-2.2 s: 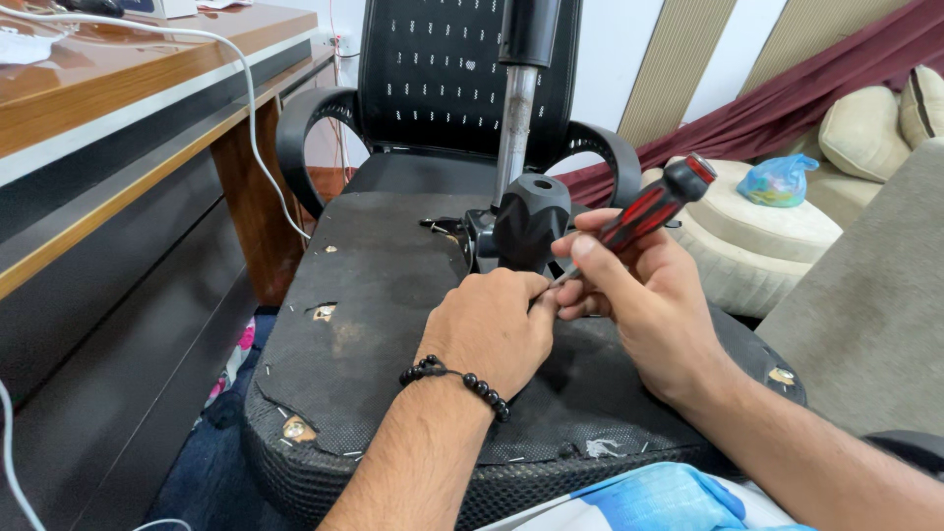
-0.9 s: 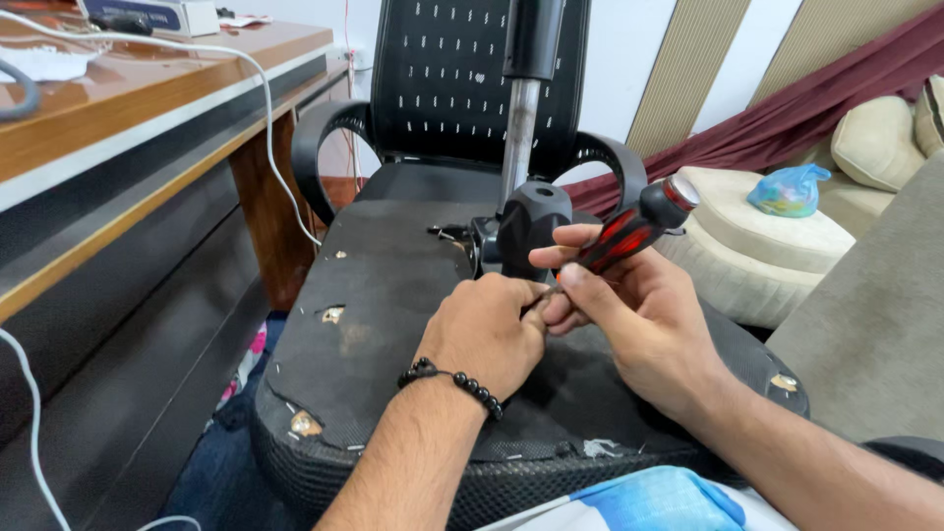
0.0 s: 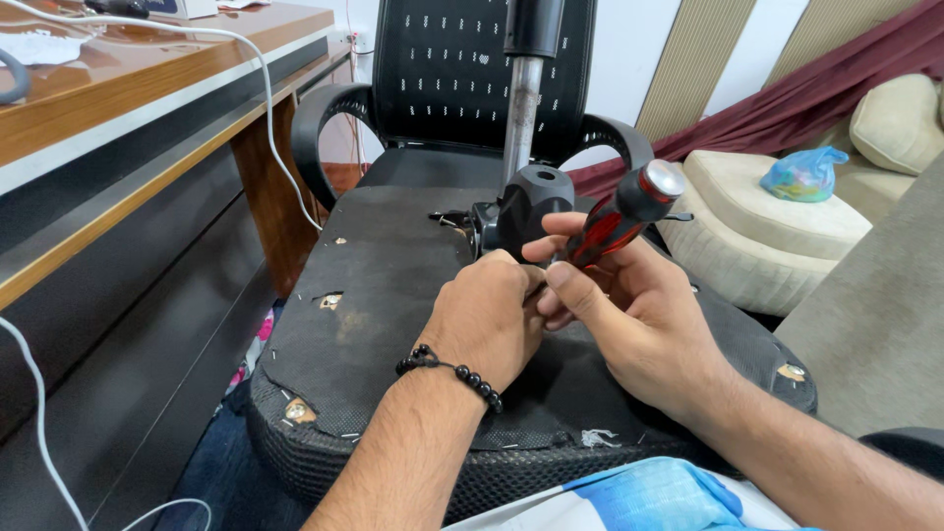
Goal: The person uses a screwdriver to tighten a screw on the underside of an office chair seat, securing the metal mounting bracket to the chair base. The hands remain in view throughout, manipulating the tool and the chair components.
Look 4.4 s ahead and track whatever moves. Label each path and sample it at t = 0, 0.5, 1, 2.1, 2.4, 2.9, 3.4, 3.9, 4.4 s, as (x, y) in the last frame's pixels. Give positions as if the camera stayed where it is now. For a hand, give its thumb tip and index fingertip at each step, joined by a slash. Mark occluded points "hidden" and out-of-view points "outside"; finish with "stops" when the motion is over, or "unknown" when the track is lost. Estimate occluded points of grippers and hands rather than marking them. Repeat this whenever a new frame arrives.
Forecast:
red and black screwdriver: (606, 232) (619, 230) (618, 210) (617, 213) (610, 209) (606, 212) (595, 210) (575, 208) (568, 203)
left hand: (541, 301)/(540, 299) (542, 295)/(546, 280) (547, 290)/(552, 278) (551, 285)/(555, 295) (549, 284)/(551, 305) (552, 280)/(548, 297) (551, 280)/(544, 305) (555, 276)/(541, 293) (552, 271)/(546, 274)
right hand: (567, 275)/(555, 234) (565, 265)/(556, 247) (574, 252)/(575, 233) (585, 255)/(568, 223) (586, 261)/(563, 219) (578, 268)/(565, 219) (577, 261)/(555, 228) (567, 268)/(547, 235) (561, 264)/(551, 234)

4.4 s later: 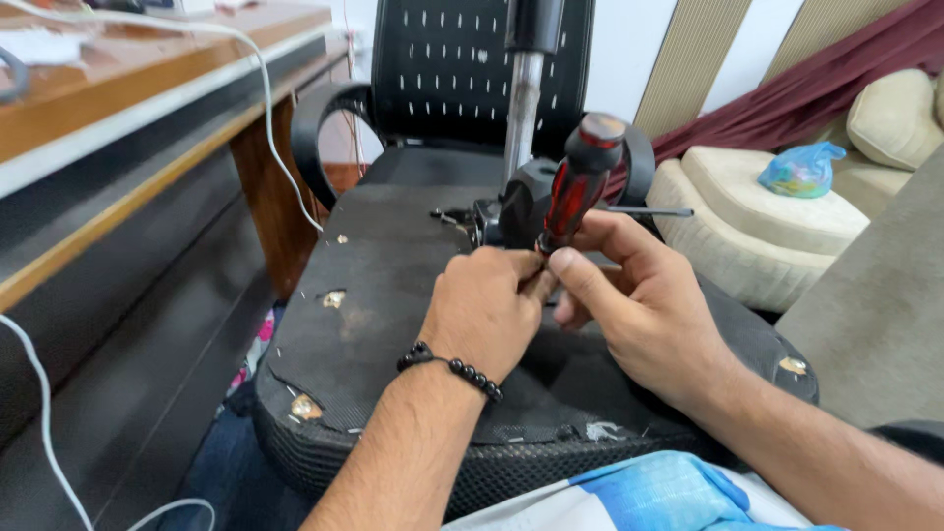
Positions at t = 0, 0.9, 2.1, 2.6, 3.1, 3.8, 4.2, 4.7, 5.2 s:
red and black screwdriver: (571, 202) (618, 210) (610, 200) (619, 203) (618, 205) (629, 209) (612, 203) (591, 204) (614, 206)
left hand: (554, 270)/(548, 273) (549, 292)/(558, 283) (552, 280)/(553, 295) (552, 286)/(550, 298) (546, 279)/(548, 303) (551, 282)/(555, 299) (551, 284)/(553, 299) (549, 282)/(553, 290) (550, 282)/(550, 306)
right hand: (563, 263)/(554, 233) (593, 261)/(574, 215) (586, 256)/(571, 229) (582, 254)/(573, 233) (588, 250)/(581, 221) (598, 252)/(578, 212) (593, 254)/(572, 216) (578, 260)/(559, 225) (579, 256)/(565, 222)

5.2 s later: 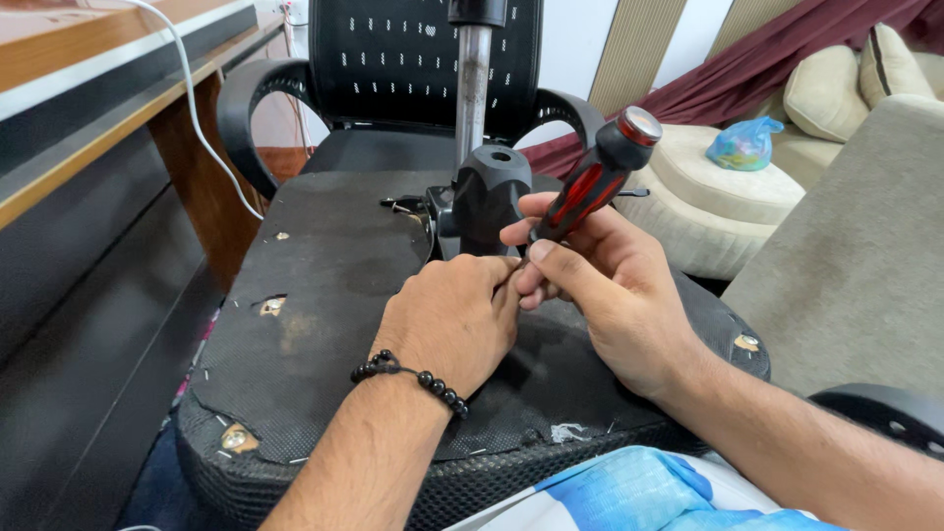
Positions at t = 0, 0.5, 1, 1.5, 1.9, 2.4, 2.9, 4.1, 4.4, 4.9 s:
red and black screwdriver: (581, 195) (586, 198) (588, 196) (571, 198) (583, 214) (576, 206) (572, 199) (565, 190) (579, 207) (599, 227)
right hand: (546, 250)/(529, 213) (542, 251)/(530, 218) (551, 247)/(542, 206) (548, 257)/(534, 206) (528, 255)/(543, 226) (538, 256)/(534, 218) (520, 253)/(529, 229) (538, 251)/(526, 219) (525, 259)/(531, 221) (537, 255)/(529, 231)

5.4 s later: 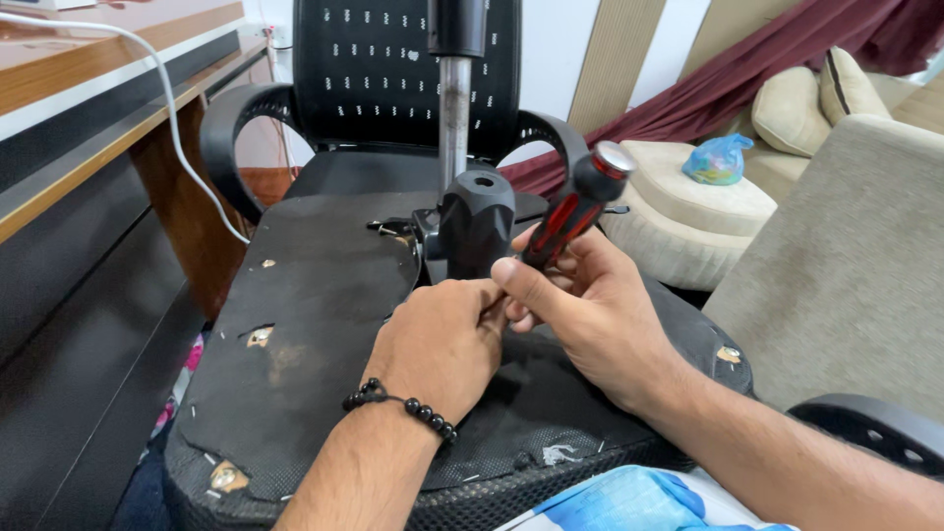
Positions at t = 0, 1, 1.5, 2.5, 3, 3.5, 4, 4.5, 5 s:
red and black screwdriver: (562, 224) (563, 207) (565, 202) (562, 214) (549, 224) (559, 224) (555, 222) (551, 216) (559, 214)
left hand: (499, 308)/(505, 320) (510, 289)/(507, 312) (504, 292)/(502, 316) (505, 296)/(494, 326) (502, 297)/(494, 319) (503, 299)/(503, 316) (504, 300)/(504, 309) (503, 303)/(498, 311) (512, 299)/(504, 314)
right hand: (510, 273)/(516, 248) (519, 262)/(528, 249) (531, 253)/(520, 234) (522, 261)/(512, 242) (517, 275)/(512, 254) (528, 278)/(516, 248) (527, 282)/(515, 248) (528, 276)/(514, 250) (521, 268)/(521, 249)

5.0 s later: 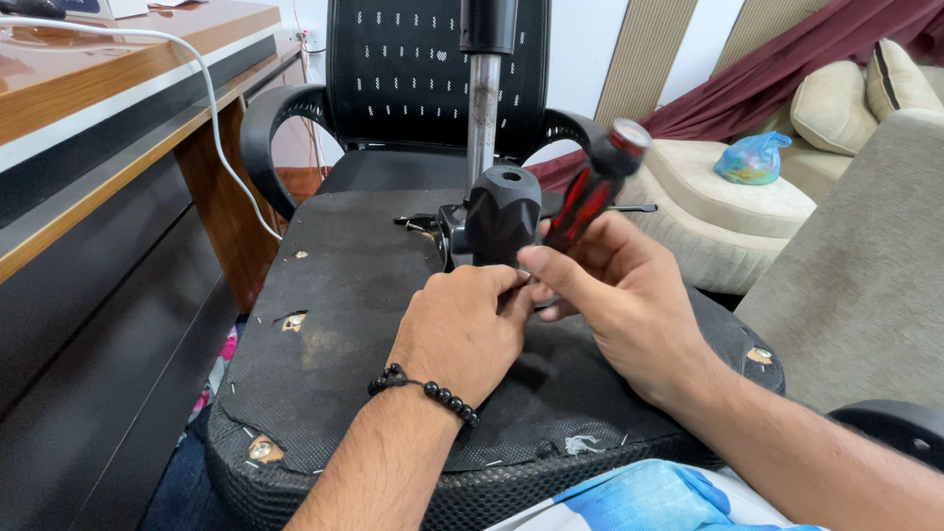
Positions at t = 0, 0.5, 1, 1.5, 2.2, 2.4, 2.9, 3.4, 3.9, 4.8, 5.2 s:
left hand: (534, 289)/(526, 304) (533, 296)/(534, 307) (535, 294)/(532, 310) (536, 290)/(530, 309) (534, 295)/(520, 323) (527, 291)/(517, 321) (525, 288)/(521, 318) (529, 291)/(536, 306) (533, 292)/(530, 310) (538, 294)/(537, 309) (543, 289)/(530, 316)
right hand: (543, 258)/(543, 241) (541, 263)/(545, 248) (541, 262)/(544, 242) (560, 254)/(553, 231) (546, 256)/(552, 241) (560, 257)/(546, 229) (559, 252)/(553, 229) (565, 260)/(546, 224) (557, 256)/(551, 242) (550, 260)/(550, 237) (557, 256)/(550, 234)

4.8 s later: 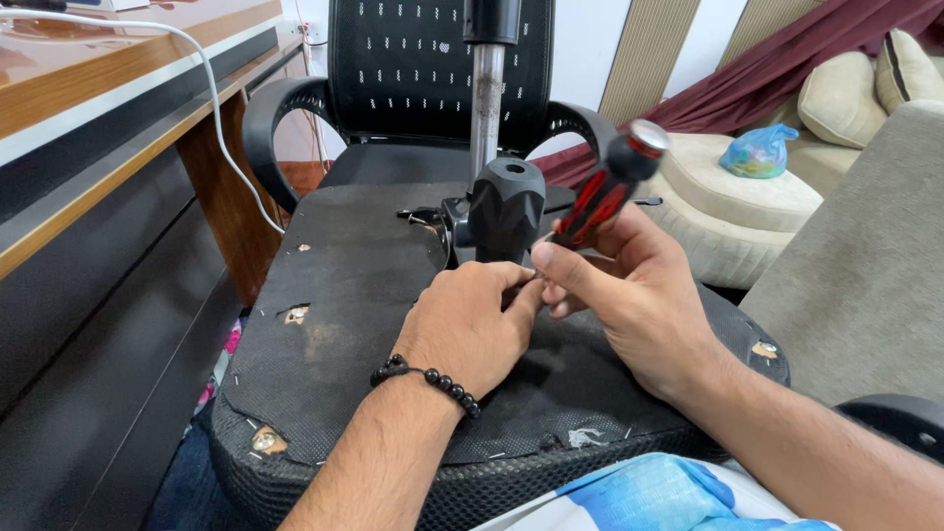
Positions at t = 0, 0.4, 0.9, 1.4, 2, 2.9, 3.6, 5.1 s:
right hand: (551, 255)/(550, 231) (557, 251)/(550, 228) (557, 250)/(550, 227) (552, 250)/(549, 232) (562, 257)/(549, 226) (563, 257)/(547, 226) (551, 249)/(555, 234) (551, 266)/(532, 225)

